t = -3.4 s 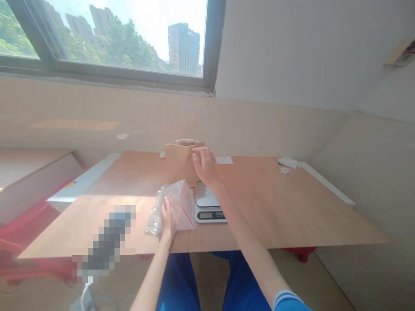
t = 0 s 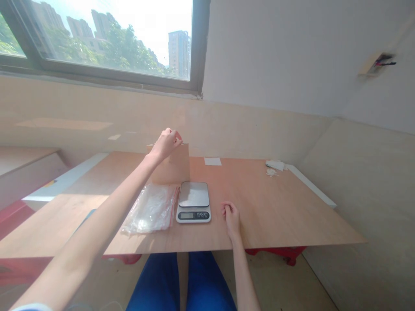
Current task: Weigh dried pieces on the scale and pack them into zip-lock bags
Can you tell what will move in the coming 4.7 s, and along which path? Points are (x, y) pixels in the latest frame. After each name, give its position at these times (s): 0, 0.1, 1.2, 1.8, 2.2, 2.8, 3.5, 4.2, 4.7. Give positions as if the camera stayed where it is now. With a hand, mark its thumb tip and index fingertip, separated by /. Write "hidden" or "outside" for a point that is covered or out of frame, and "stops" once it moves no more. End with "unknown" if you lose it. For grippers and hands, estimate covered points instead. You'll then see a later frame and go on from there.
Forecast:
broad tan dried peel: hidden hidden hidden hidden hidden (190, 190) (189, 199) stops
left hand: (180, 139)/(180, 140) (184, 139)/(187, 139) (171, 145)/(176, 145) (174, 147)/(171, 147) (176, 143)/(177, 140) (192, 179)/(191, 183) (178, 157)/(181, 152) (180, 145)/(175, 147) (182, 145)/(175, 146)

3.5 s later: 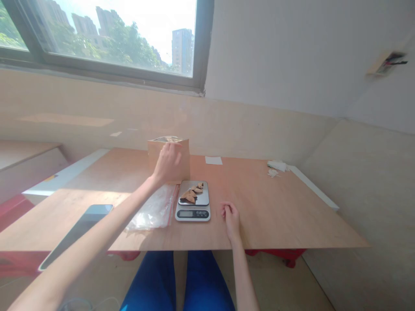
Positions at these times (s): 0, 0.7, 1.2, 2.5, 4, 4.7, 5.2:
left hand: (179, 154)/(182, 149) (181, 142)/(176, 144) (183, 143)/(177, 144) (182, 152)/(173, 155) (171, 163)/(178, 154) (168, 162)/(174, 156) (178, 152)/(175, 151)

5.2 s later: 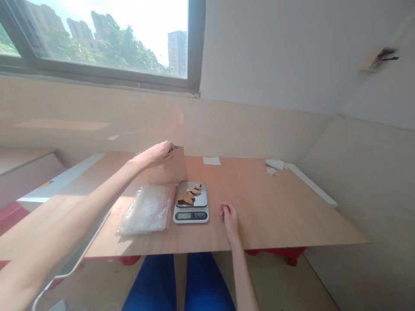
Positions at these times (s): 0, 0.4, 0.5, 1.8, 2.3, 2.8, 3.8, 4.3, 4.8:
brown paper pouch: (166, 167) (167, 164) (167, 164) (167, 164) (167, 164) (166, 162) (163, 183) stops
dark triangular dried peel: hidden (170, 147) (173, 145) (205, 199) (214, 204) (219, 204) (231, 202) stops
left hand: (174, 154)/(171, 153) (173, 149)/(172, 150) (170, 146)/(171, 147) (207, 193)/(204, 192) (209, 192)/(208, 190) (159, 144)/(156, 143) (155, 195)/(156, 196) (156, 196)/(157, 194) (159, 199)/(161, 198)
right hand: (223, 206)/(219, 206) (223, 206)/(219, 207) (223, 206)/(219, 207) (221, 203)/(216, 203) (217, 204)/(217, 205) (222, 203)/(222, 203) (173, 204)/(164, 196) (178, 192)/(169, 195) (182, 195)/(174, 197)

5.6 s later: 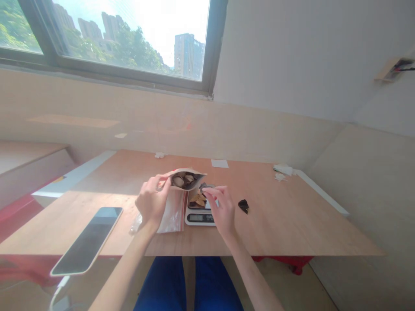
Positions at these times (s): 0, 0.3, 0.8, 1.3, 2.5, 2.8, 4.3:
clear zip-lock bag with red seal: (169, 213) (169, 213) (169, 213) (163, 205) (169, 202) (173, 201) (180, 202)
brown paper pouch: (184, 181) (176, 165) (175, 159) stops
dark jagged dried peel: (206, 187) (216, 200) stops
left hand: (169, 179)/(166, 179) (163, 155)/(157, 150) (171, 184)/(169, 180) (180, 212)/(176, 215) (180, 211)/(178, 218) (187, 214)/(185, 222) (175, 198)/(167, 209)
right hand: (208, 194)/(203, 191) (218, 203)/(214, 200) (220, 206)/(215, 201) (226, 206)/(225, 200) (211, 210)/(204, 211) (188, 205)/(185, 207) (213, 201)/(216, 192)

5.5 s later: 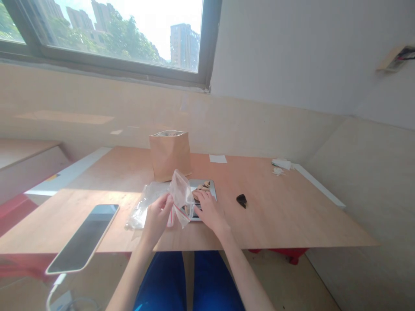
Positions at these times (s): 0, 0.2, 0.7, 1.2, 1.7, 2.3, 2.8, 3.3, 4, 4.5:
clear zip-lock bag with red seal: (180, 200) (178, 203) (179, 203) (184, 208) (180, 208) (192, 216) (195, 222) (192, 216) (195, 220) (197, 221)
curled pale and dark dried peel: (205, 187) (205, 187) (205, 187) (205, 187) (205, 186) (189, 200) hidden hidden hidden hidden
broad tan dried peel: (197, 198) (196, 199) (202, 185) hidden hidden hidden hidden hidden (191, 223) (193, 224)
left hand: (173, 196)/(171, 208) (171, 196)/(169, 209) (173, 198)/(172, 210) (175, 201)/(174, 215) (171, 200)/(170, 215) (184, 207)/(185, 219) (184, 213)/(188, 226) (177, 202)/(177, 216) (177, 204)/(178, 206) (176, 209)/(178, 211)
right hand: (196, 204)/(190, 195) (198, 203)/(191, 199) (206, 185)/(204, 180) (202, 179)/(198, 178) (205, 188)/(201, 186) (190, 207)/(194, 208) (187, 210)/(181, 203) (191, 207)/(187, 202) (220, 205)/(213, 209) (224, 209)/(217, 211)

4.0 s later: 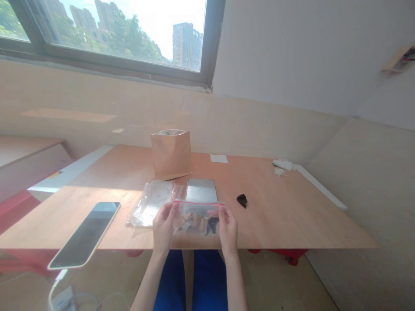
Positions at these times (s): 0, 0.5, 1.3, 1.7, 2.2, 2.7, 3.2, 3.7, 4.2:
clear zip-lock bag with red seal: (196, 219) (198, 220) (198, 222) (197, 223) (198, 225) (198, 225) (198, 225) (198, 226) (195, 227)
left hand: (178, 203)/(179, 205) (176, 208)/(179, 210) (179, 210)/(180, 212) (179, 212)/(180, 213) (183, 213)/(186, 218) (185, 215)/(185, 215) (187, 217)/(188, 217) stops
right hand: (221, 205)/(213, 208) (225, 208)/(217, 211) (223, 209)/(218, 211) (217, 212)/(214, 212) (214, 213)/(212, 213) (214, 214)/(212, 213) (207, 218)/(206, 217) (207, 217)/(205, 217) (203, 217)/(202, 219)

